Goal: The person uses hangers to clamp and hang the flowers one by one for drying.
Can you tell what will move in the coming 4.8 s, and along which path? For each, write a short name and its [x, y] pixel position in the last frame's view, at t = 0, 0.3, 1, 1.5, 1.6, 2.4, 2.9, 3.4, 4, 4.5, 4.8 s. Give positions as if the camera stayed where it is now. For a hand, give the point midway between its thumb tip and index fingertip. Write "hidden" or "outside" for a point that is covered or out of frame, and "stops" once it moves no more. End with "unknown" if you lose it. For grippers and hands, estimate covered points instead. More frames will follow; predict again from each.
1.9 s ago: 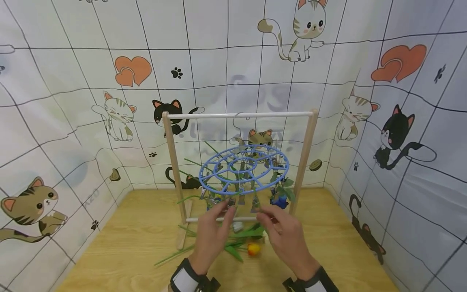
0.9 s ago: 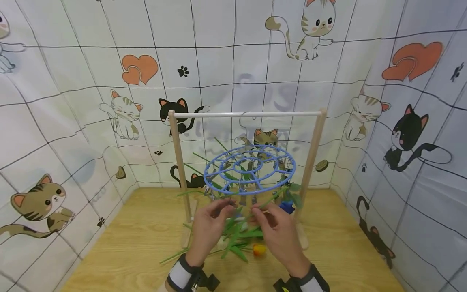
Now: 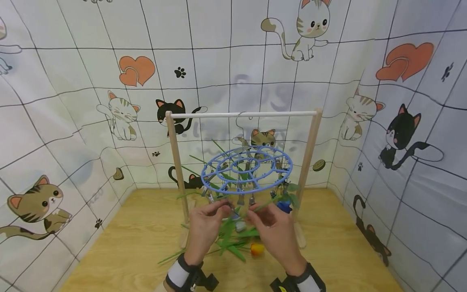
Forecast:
white tulip: [229, 227] [230, 225] [228, 219] [226, 219] [226, 219] [213, 209] stops
pink rose: hidden hidden hidden hidden hidden hidden hidden [266, 225] [273, 227] [282, 228] [289, 223]
left hand: [234, 203] [235, 205] [233, 203] [233, 204] [233, 205] [223, 205] [209, 222] [207, 257] [214, 259] [221, 256] [225, 251]
right hand: [251, 213] [251, 213] [249, 211] [249, 212] [248, 212] [250, 227] [249, 234] [235, 244] [230, 248] [235, 248] [240, 244]

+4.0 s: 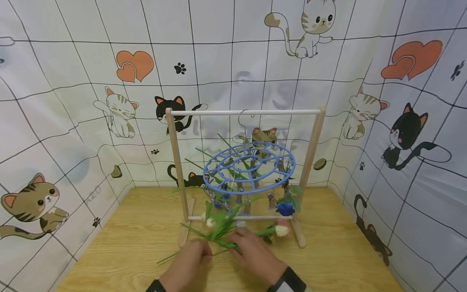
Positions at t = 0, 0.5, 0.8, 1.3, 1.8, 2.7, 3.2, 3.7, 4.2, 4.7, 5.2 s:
pink rose: [274, 227] [284, 228] [291, 223] [310, 227] [323, 229] [302, 219] [279, 242] [239, 239] [226, 231] [215, 232] hidden
left hand: [214, 259] [221, 256] [226, 251] [224, 220] [220, 198] [204, 200] [234, 213] [234, 200] [234, 199] [225, 199] [223, 197]
right hand: [231, 248] [236, 248] [241, 244] [257, 230] [276, 221] [280, 213] [268, 212] [256, 214] [252, 209] [249, 205] [244, 205]

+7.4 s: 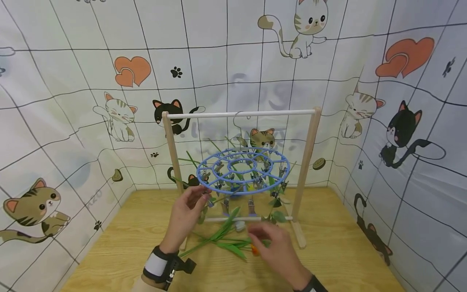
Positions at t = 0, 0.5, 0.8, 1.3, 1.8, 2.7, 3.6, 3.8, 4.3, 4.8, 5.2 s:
orange tulip: [237, 247] [237, 247] [228, 246] [228, 249] [240, 250] [244, 247] [290, 255] [254, 232] [285, 248] [262, 231] [246, 220]
left hand: [211, 192] [206, 197] [206, 217] [223, 253] [216, 248] [207, 241] [233, 225] [234, 218] [264, 216] [254, 211] [246, 203]
right hand: [250, 235] [237, 245] [233, 251] [239, 254] [252, 254] [251, 252] [243, 236] [252, 230] [274, 210] [273, 206] [264, 209]

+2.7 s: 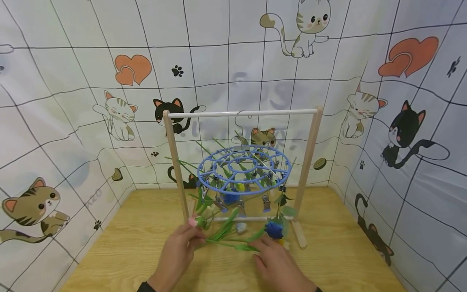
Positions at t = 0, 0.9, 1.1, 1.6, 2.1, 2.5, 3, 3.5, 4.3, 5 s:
orange tulip: [247, 247] [293, 255] [257, 232] [288, 248] [264, 232] [249, 220] [238, 220] [231, 222] [224, 217] [228, 211]
left hand: [208, 241] [234, 226] [236, 219] [266, 217] [256, 212] [247, 203] [240, 204] [230, 202] [223, 202] [224, 201]
right hand: [253, 252] [244, 236] [254, 230] [276, 210] [275, 206] [266, 209] [264, 208] [258, 207] [244, 208] [244, 210]

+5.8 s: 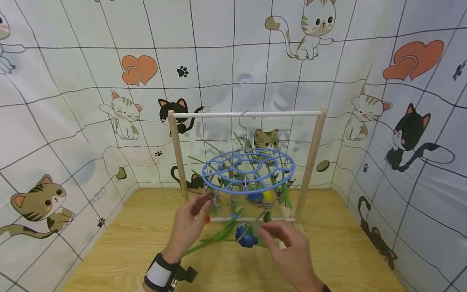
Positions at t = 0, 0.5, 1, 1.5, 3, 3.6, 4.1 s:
white tulip: [259, 243] [259, 243] [259, 243] [260, 240] [265, 236] [273, 238] [274, 245]
left hand: [214, 199] [205, 221] [206, 242] [206, 245] [219, 251] [233, 259] [241, 262]
right hand: [263, 231] [273, 235] [264, 243] [256, 250] [248, 247] [245, 252] [246, 258]

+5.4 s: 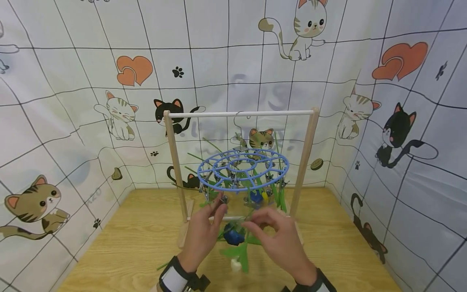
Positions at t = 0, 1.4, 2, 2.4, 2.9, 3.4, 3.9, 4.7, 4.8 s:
white tulip: [239, 250] [221, 227] [220, 227] [219, 226] [220, 223] [215, 213] stops
left hand: [227, 201] [229, 205] [229, 205] [229, 205] [227, 201] [220, 197] [214, 207] [213, 234] [214, 238]
right hand: [250, 223] [245, 213] [248, 210] [247, 210] [246, 214] [254, 220] [266, 225] [263, 246] [263, 248]

